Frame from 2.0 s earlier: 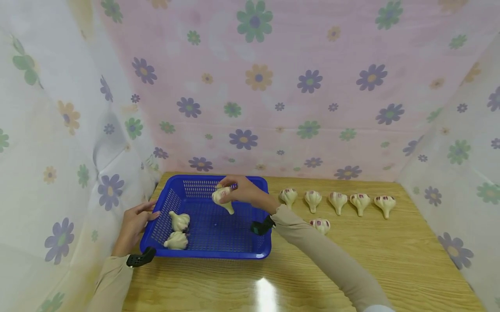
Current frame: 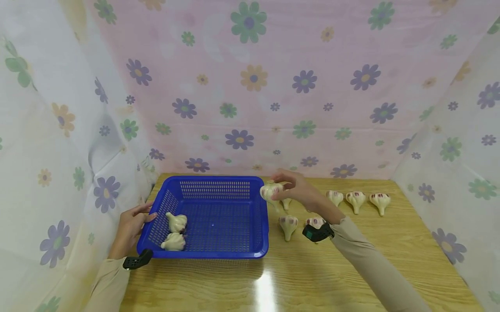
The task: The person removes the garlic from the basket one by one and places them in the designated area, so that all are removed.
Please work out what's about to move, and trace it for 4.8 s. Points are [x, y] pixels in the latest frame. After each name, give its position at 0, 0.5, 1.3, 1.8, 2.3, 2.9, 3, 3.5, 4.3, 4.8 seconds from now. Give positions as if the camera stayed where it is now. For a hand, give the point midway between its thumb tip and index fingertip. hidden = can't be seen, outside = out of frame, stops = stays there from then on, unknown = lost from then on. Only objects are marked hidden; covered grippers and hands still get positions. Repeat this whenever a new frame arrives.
white garlic bulb: [272, 193] [283, 194] [304, 195] [315, 199] [322, 202] [331, 208] [332, 209] [338, 216] [342, 227] [343, 227]
right hand: [275, 189] [288, 189] [311, 191] [321, 194] [330, 198] [339, 202] [341, 203] [347, 209] [349, 220] [349, 221]

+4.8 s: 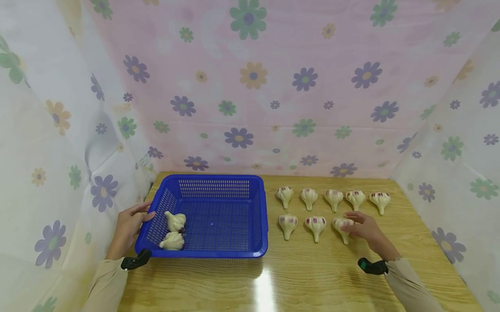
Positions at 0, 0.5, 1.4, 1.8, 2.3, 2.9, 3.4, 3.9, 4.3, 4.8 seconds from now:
right hand: [348, 221] [348, 220] [346, 218] [330, 205] [295, 194] [256, 198] [238, 198] [221, 202] [206, 207] [193, 210]

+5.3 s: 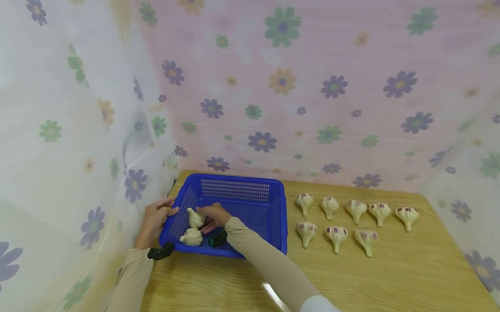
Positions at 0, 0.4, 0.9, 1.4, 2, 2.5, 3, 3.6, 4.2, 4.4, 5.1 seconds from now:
white garlic bulb: [195, 219] [195, 219] [192, 212] [202, 210] [216, 207] [228, 210] [238, 213] [259, 213] [282, 213] [290, 213] [324, 215]
right hand: [202, 214] [197, 215] [194, 211] [203, 208] [216, 205] [228, 209] [239, 212] [260, 211] [283, 209] [292, 209] [327, 211]

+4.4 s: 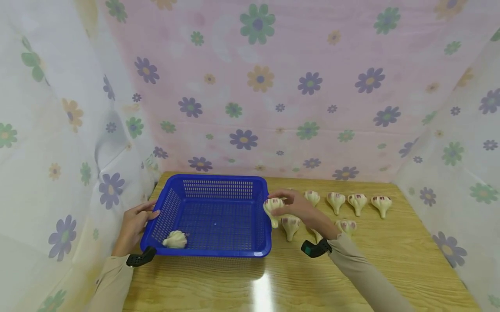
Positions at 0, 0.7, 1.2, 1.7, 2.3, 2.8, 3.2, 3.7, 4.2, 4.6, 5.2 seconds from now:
white garlic bulb: [273, 209] [307, 209] [329, 210] [344, 213] [358, 217] [365, 219] [370, 222] [372, 226] stops
right hand: [275, 205] [308, 204] [330, 207] [347, 210] [360, 212] [367, 216] [371, 218] [373, 223] [372, 224] [372, 223] [372, 214]

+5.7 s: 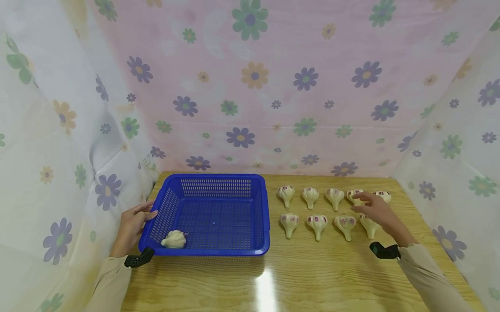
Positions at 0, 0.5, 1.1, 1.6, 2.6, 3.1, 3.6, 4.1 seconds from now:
right hand: [356, 202] [326, 197] [283, 196] [247, 203] [193, 219] [181, 233] [171, 237] [169, 236]

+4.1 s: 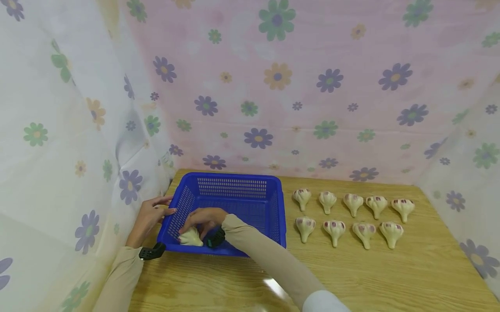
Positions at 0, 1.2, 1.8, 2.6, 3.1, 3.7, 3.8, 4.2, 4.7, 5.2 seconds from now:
white garlic bulb: [190, 237] [226, 223] [255, 214] [296, 205] [321, 207] [348, 209] [352, 208] [373, 214] [387, 218] [395, 221]
right hand: [186, 233] [222, 215] [254, 205] [297, 197] [323, 199] [351, 198] [355, 198] [377, 202] [393, 206] [403, 208]

